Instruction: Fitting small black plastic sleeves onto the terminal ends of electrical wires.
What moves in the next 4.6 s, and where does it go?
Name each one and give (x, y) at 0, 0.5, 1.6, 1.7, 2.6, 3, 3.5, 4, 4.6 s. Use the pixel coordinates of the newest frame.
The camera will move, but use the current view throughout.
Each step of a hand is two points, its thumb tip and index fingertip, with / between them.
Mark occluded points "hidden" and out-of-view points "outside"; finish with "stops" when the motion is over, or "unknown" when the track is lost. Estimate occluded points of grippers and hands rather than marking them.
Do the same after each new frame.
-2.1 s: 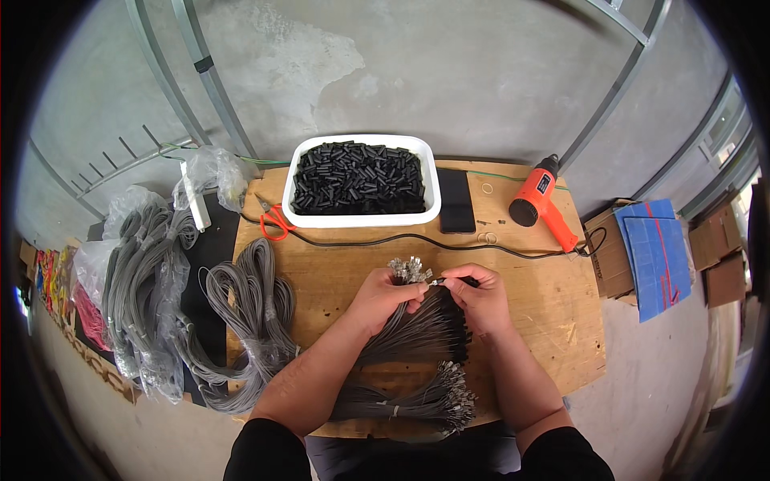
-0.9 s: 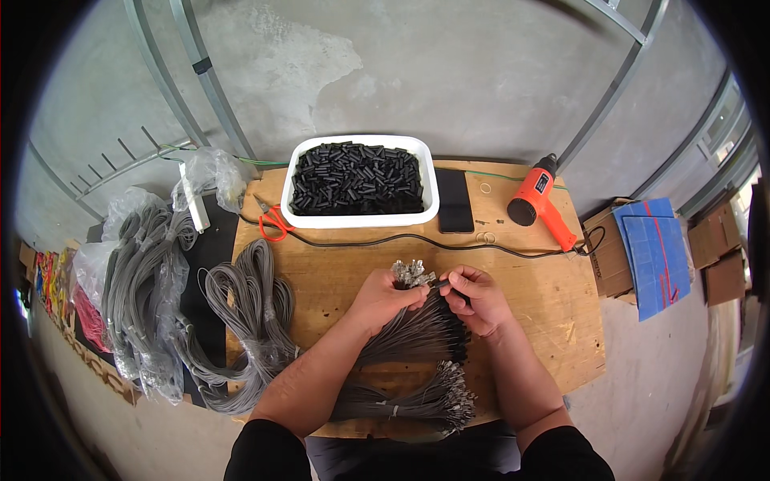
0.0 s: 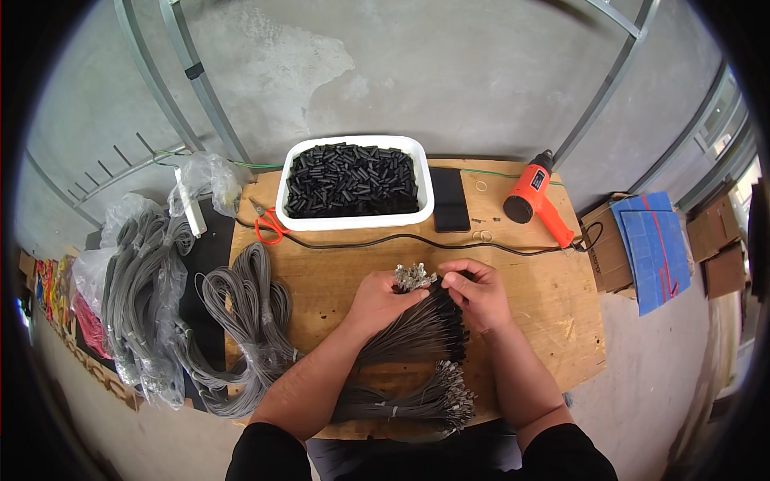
handful of small black plastic sleeves: (466, 279) (464, 283) (471, 285) (474, 286) (462, 280) (462, 282) (463, 281) (460, 292) (458, 295)
right hand: (450, 273)/(446, 268) (443, 281)/(440, 277) (467, 263)/(460, 256) (468, 263)/(461, 257) (445, 279)/(444, 271) (440, 282)/(442, 274) (441, 279)/(440, 274) (452, 271)/(447, 271) (450, 275)/(442, 279)

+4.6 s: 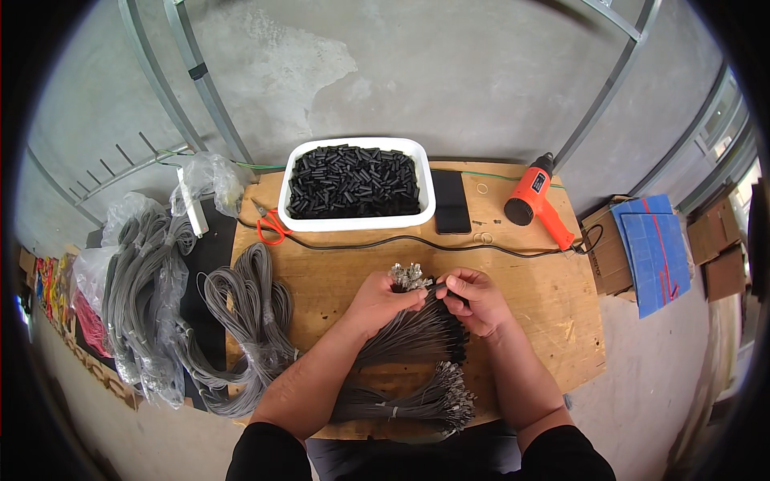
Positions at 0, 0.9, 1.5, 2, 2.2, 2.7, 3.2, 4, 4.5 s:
handful of small black plastic sleeves: (458, 297) (463, 286) (462, 285) (459, 288) (459, 287) (470, 281) (463, 282) stops
right hand: (450, 277)/(442, 280) (441, 286)/(439, 282) (443, 282)/(438, 278) (438, 289)/(436, 285) (437, 289)/(436, 285) (471, 261)/(466, 257) (444, 281)/(445, 274) (444, 278)/(442, 275) (442, 282)/(440, 280)

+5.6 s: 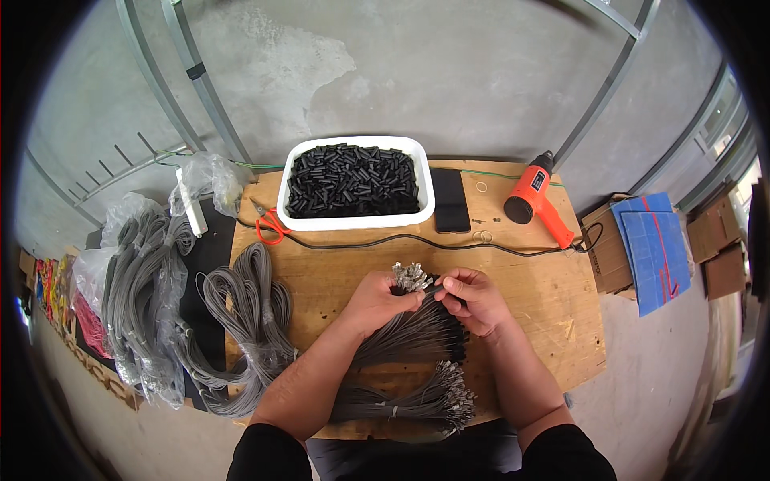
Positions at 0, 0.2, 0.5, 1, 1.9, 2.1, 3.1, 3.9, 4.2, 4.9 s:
handful of small black plastic sleeves: (458, 299) (458, 301) (468, 290) (457, 287) (470, 284) (467, 289) (462, 281) (461, 282) (460, 297) (458, 301)
right hand: (448, 278)/(441, 283) (446, 280)/(440, 284) (455, 269)/(451, 268) (434, 291)/(432, 285) (468, 263)/(459, 257) (458, 268)/(454, 259) (442, 283)/(443, 275) (442, 281)/(444, 279) (451, 274)/(445, 278) (445, 280)/(440, 283)

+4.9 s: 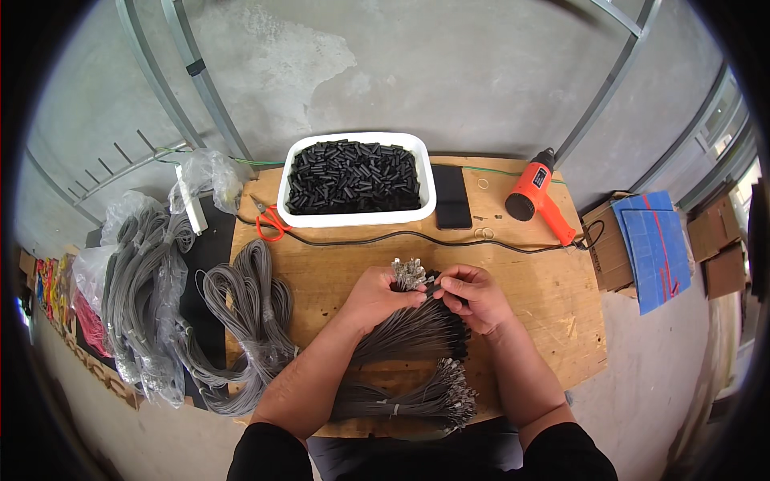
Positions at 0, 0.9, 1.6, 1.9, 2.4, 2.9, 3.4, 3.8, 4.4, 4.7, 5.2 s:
handful of small black plastic sleeves: (460, 298) (461, 283) (469, 289) (463, 287) (462, 278) (464, 279) (464, 279) (466, 278) (459, 292) (460, 294) (463, 283)
left hand: (422, 297)/(422, 288) (422, 291)/(422, 288) (418, 279)/(415, 280) (417, 278)/(415, 280) unknown
right hand: (447, 277)/(442, 280) (439, 287)/(440, 281) (459, 266)/(451, 260) (456, 267)/(445, 257) (445, 276)/(439, 266) (444, 278)/(438, 266) (443, 278)/(436, 270) (446, 276)/(440, 269) (450, 273)/(442, 275) (449, 275)/(442, 276) (440, 281)/(438, 275)

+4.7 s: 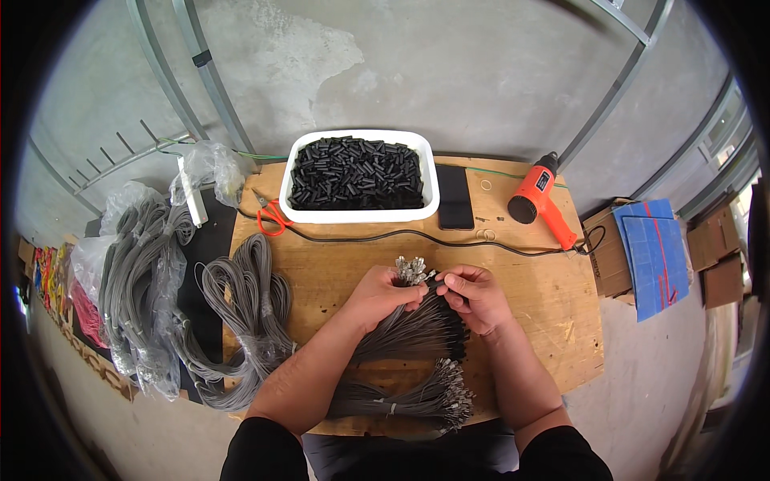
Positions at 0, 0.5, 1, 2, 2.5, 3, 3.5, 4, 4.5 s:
handful of small black plastic sleeves: (460, 295) (463, 283) (461, 282) (473, 275) (471, 284) (463, 288) (461, 285) (464, 279) (466, 280)
right hand: (450, 275)/(442, 276) (440, 281)/(438, 275) (444, 281)/(441, 280) (475, 256)/(466, 251) (468, 260)/(458, 257) (452, 271)/(448, 264) (449, 272)/(445, 267) (448, 275)/(444, 268) (446, 278)/(444, 273)

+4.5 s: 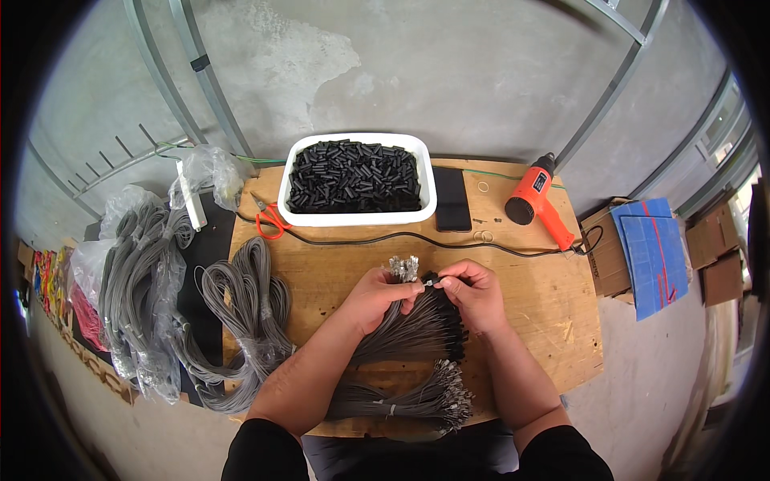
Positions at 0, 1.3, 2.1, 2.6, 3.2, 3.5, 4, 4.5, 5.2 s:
left hand: (420, 285)/(419, 288) (421, 292)/(420, 291) (420, 301)/(423, 290) (416, 296)/(422, 291) (420, 302)/(420, 298) (413, 297)/(409, 290) (417, 296)/(415, 291) (421, 292)/(421, 289) (421, 289)/(420, 287)
right hand: (445, 280)/(442, 274) (452, 273)/(446, 281) (457, 269)/(453, 268) (442, 281)/(440, 274) (431, 291)/(435, 287) (434, 290)/(440, 289) (467, 265)/(465, 265) (461, 266)/(460, 261) (445, 280)/(442, 272)

